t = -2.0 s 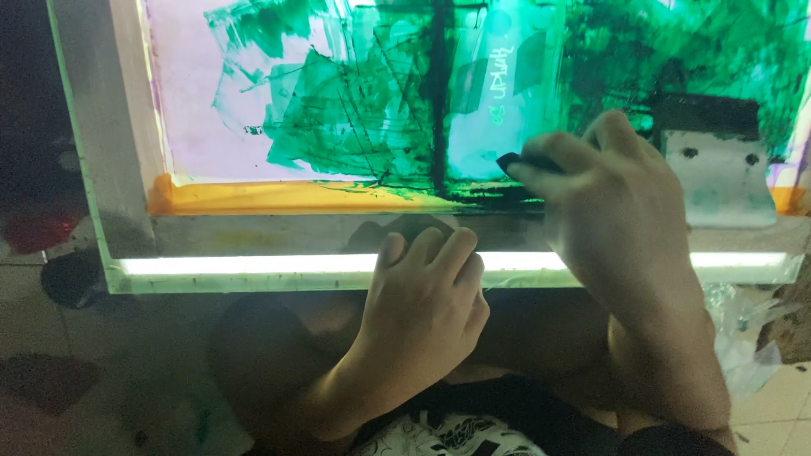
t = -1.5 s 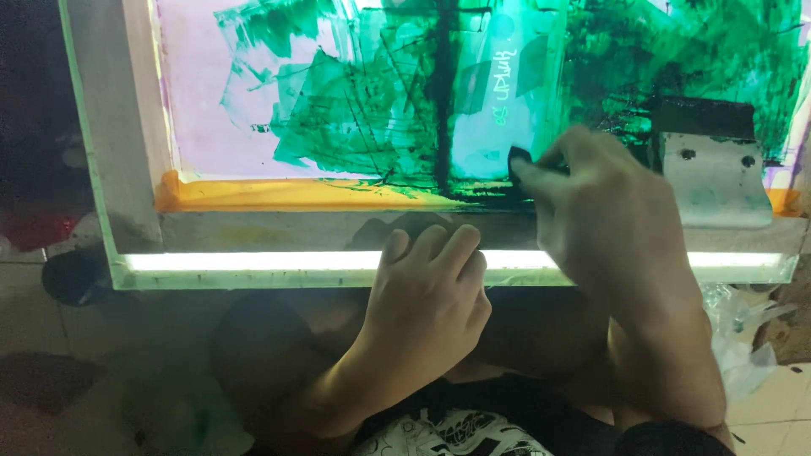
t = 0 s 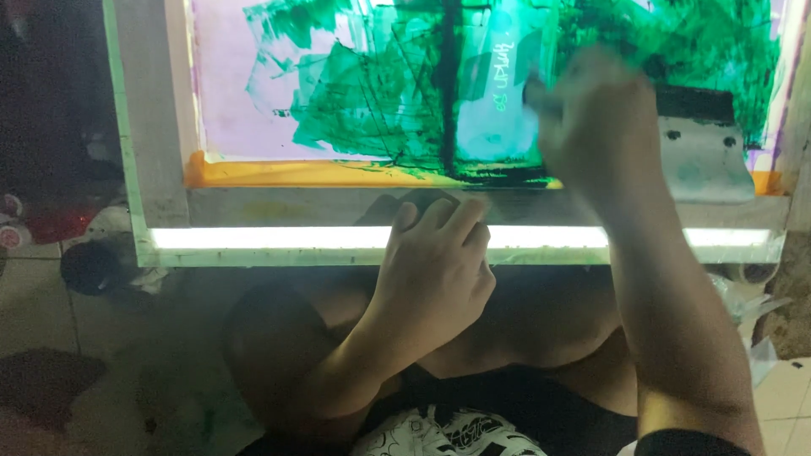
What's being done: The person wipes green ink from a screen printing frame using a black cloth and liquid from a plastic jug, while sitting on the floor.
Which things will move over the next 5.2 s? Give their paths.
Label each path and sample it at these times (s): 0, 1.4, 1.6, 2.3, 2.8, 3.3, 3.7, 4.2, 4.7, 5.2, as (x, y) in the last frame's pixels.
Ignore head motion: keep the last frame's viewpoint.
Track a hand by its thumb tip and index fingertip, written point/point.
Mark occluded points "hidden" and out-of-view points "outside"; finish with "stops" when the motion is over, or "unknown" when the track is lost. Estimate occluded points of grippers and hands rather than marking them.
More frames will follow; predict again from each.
black wiping cloth: (535, 94) (519, 22) outside (475, 35) (474, 15) (469, 7) (466, 8) (467, 11) (473, 29) (468, 8)
left hand: (478, 255)/(469, 255) (492, 187)/(478, 201) (479, 183)/(474, 198) (479, 183)/(469, 199) (480, 186)/(468, 201) (480, 185)/(469, 201) (481, 185)/(470, 201) (482, 185)/(469, 201) (483, 188)/(471, 200) (474, 194)/(463, 210)
right hand: (534, 102)/(527, 105) (540, 32)/(542, 37) (535, 42)/(531, 38) (488, 30)/(470, 31) (495, 36)/(470, 36) (492, 27)/(460, 26) (477, 19)/(455, 18) (472, 12)/(451, 7) (482, 31)/(458, 32) (480, 20)/(459, 22)

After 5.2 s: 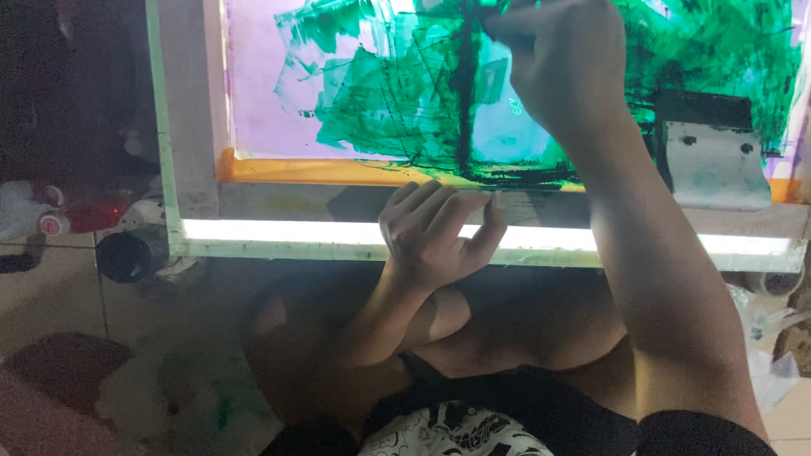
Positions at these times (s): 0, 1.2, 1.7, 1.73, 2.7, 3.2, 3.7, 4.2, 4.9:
black wiping cloth: (494, 18) (606, 350) (667, 429) (681, 436) (757, 354) (796, 386) outside (763, 345) (709, 301)
spare black cloth: hidden hidden (656, 253) (656, 253) (656, 253) (672, 275) outside (710, 277) (766, 320)
left hand: (492, 193)/(480, 209) (456, 238)/(447, 249) (568, 332)/(573, 322) (584, 342)/(591, 331) (645, 287)/(631, 263) (684, 310)/(689, 309) outside (694, 298)/(676, 302) (692, 248)/(684, 254)
right hand: (504, 30)/(484, 31) (602, 305)/(577, 278) (675, 400)/(649, 376) (690, 409)/(661, 386) (767, 337)/(755, 323) outside/(810, 359) outside (798, 337)/(790, 327) (732, 288)/(729, 280)

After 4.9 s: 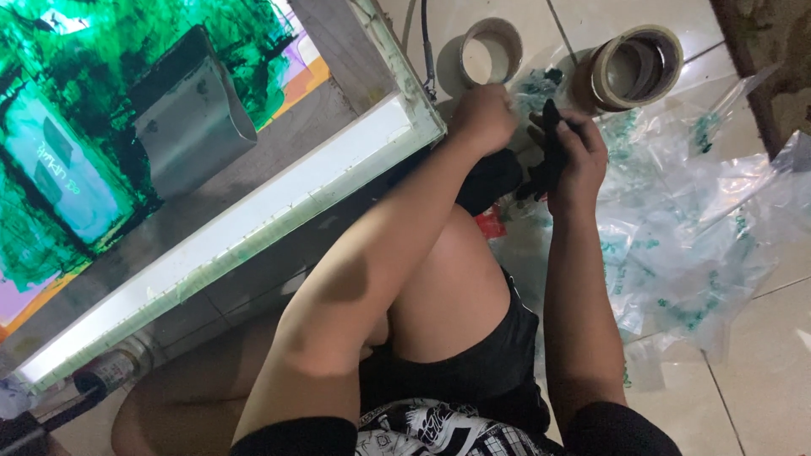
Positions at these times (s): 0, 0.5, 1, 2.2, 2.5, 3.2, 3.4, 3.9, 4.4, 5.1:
black wiping cloth: (547, 158) (584, 178) (561, 195) (584, 205) (597, 197) (586, 204) (584, 204) (605, 197) (595, 196) (590, 199)
crumpled ink-stained plastic bag: (537, 91) (588, 73) (571, 71) (564, 92) (571, 91) (582, 101) (583, 99) (557, 101) (573, 97) (539, 112)
left hand: (506, 105)/(505, 116) (537, 93)/(535, 112) (504, 121)/(530, 85) (512, 111)/(531, 114) (514, 119)/(544, 96) (533, 142)/(534, 142) (534, 141)/(533, 146) (524, 117)/(535, 128) (526, 123)/(528, 147) (544, 145)/(538, 105)
right hand: (560, 126)/(559, 117) (610, 144)/(621, 130) (575, 158)/(578, 140) (594, 157)/(589, 146) (614, 146)/(604, 128) (582, 150)/(628, 122) (583, 151)/(637, 128) (580, 177)/(671, 162) (612, 162)/(669, 137) (614, 162)/(649, 153)

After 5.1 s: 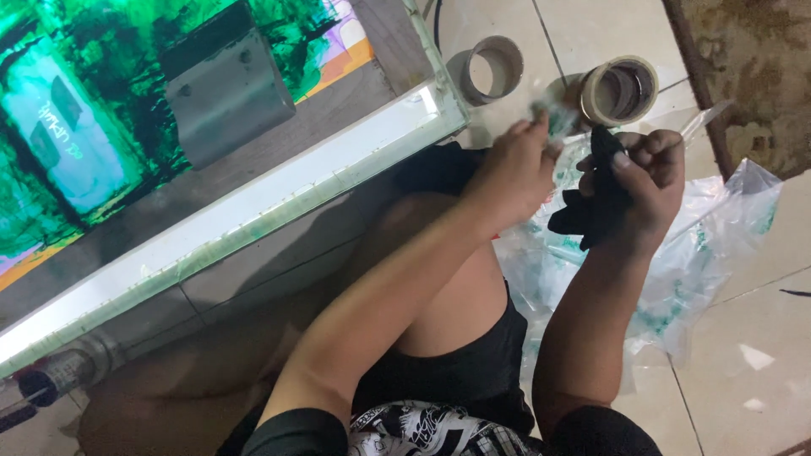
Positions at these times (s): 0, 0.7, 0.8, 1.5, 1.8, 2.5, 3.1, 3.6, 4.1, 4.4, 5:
black wiping cloth: (596, 196) (237, 309) (142, 325) (15, 169) (45, 171) (76, 175) (5, 361) (115, 352) (44, 413) (49, 407) (20, 382)
crumpled ink-stained plastic bag: (554, 117) (472, 165) stops
left hand: (556, 147)/(549, 113) (203, 320)/(205, 288) (114, 342)/(120, 318) outside outside outside (43, 401)/outside (30, 403)/(65, 367) outside outside outside
right hand: (620, 163)/(648, 157) (235, 288)/(260, 276) (130, 304)/(147, 291) (14, 179)/(4, 167) (45, 181)/(48, 171) (69, 178)/(72, 172) (7, 373)/outside (148, 318)/(132, 267) (97, 453)/(140, 420) (104, 423)/(125, 406) (71, 343)/(69, 331)

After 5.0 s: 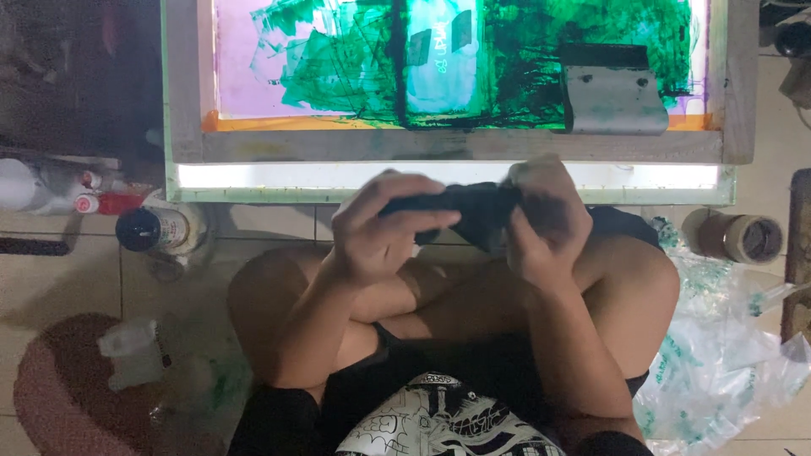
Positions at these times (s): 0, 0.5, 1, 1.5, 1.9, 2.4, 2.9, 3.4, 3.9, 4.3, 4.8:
black wiping cloth: (466, 213) (463, 189) (442, 211) (463, 217) (499, 191) (485, 202) (511, 163) (435, 41) (440, 68) (445, 7) (455, 40)
left hand: (429, 216)/(458, 224) (421, 192)/(438, 148) (439, 178)/(449, 162) (433, 192)/(446, 168) (449, 184)/(419, 151) (483, 224)/(477, 173) (415, 163)/(411, 125) (350, 117)/(358, 114) (351, 114)/(358, 114) (363, 114)/(367, 117) (370, 113)/(372, 116)
right hand: (509, 205)/(506, 195) (505, 183)/(499, 191) (476, 214)/(458, 190) (483, 209)/(481, 202) (501, 214)/(514, 203) (494, 241)/(484, 205) (491, 134)/(501, 122) (441, 63)/(421, 58) (434, 70)/(421, 70) (439, 40)/(443, 38) (448, 48)/(453, 42)

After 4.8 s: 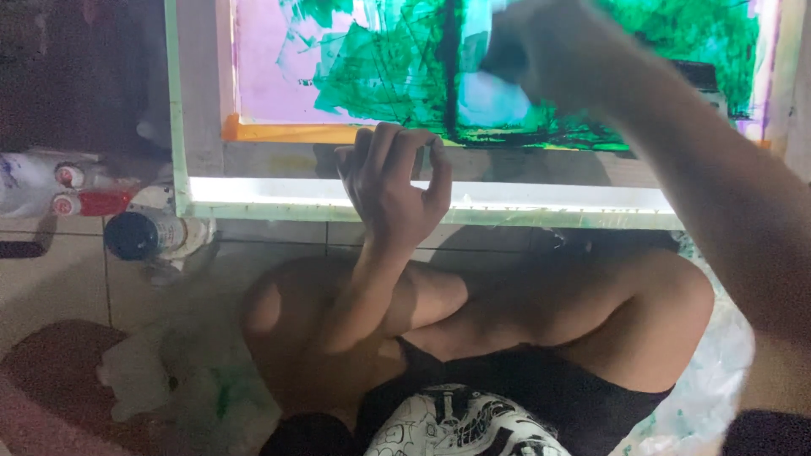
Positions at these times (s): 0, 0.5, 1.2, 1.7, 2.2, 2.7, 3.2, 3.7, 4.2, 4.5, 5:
black wiping cloth: (507, 53) (507, 26) (498, 11) (500, 85) (501, 19) (492, 73) (479, 27) (493, 49) (494, 34) (498, 35) (497, 91)
right hand: (499, 61)/(505, 55) (507, 52)/(516, 52) (512, 39)/(513, 46) (494, 79)/(503, 71) (502, 25)/(518, 32) (492, 70)/(492, 74) (486, 84)/(482, 93) (502, 53)/(496, 72) (500, 64)/(500, 82) (520, 59)/(511, 75) (493, 85)/(487, 90)

